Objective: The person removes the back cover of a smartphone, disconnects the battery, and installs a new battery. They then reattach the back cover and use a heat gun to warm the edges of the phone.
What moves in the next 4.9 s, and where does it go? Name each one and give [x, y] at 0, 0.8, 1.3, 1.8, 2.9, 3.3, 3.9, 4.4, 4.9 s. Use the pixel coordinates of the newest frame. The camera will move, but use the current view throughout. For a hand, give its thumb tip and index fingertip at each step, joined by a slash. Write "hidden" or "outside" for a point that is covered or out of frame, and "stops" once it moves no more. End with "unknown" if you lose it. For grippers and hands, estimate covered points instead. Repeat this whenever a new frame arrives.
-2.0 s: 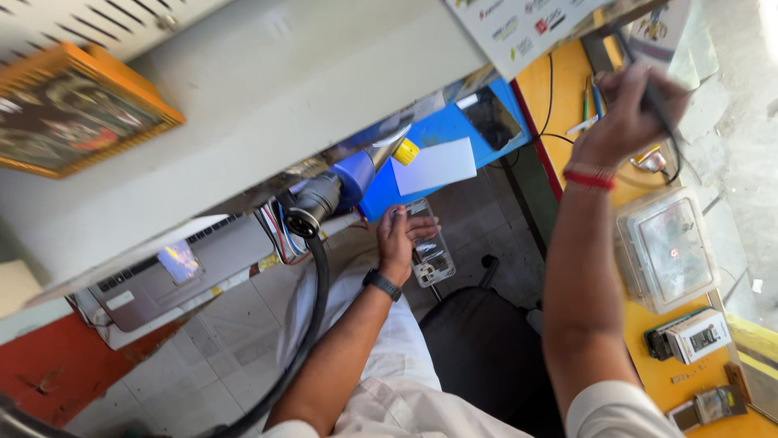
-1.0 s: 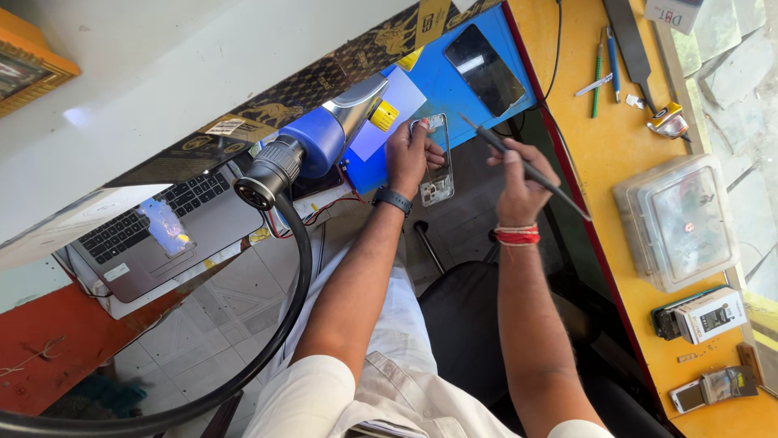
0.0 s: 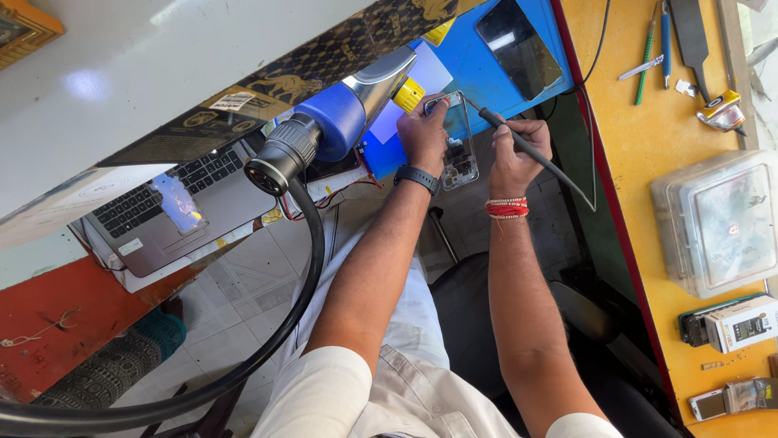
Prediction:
right hand: [503, 98]/[511, 102] [493, 93]/[503, 94] [491, 92]/[500, 94] [491, 91]/[499, 93] [490, 89]/[499, 93] [490, 88]/[496, 92] [491, 87]/[496, 94] [492, 86]/[498, 93] [495, 82]/[499, 88]

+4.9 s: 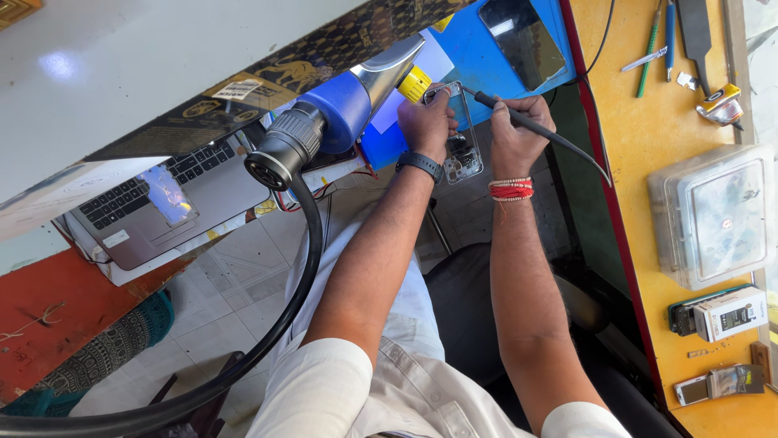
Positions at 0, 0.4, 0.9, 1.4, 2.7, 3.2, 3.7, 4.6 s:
black soldering iron: [512, 114] [512, 112] [519, 103] [524, 95] [518, 90] stops
open smartphone frame: [457, 133] [458, 133] [457, 133] [454, 135] [435, 137] stops
left hand: [453, 62]/[451, 62] [452, 61]/[452, 62] [454, 62]/[453, 60] [466, 67]/[466, 69] [468, 61]/[467, 71] stops
right hand: [499, 72]/[503, 77] [496, 73]/[501, 78] [503, 70]/[506, 74] [513, 57]/[517, 52] [520, 48]/[518, 43] stops

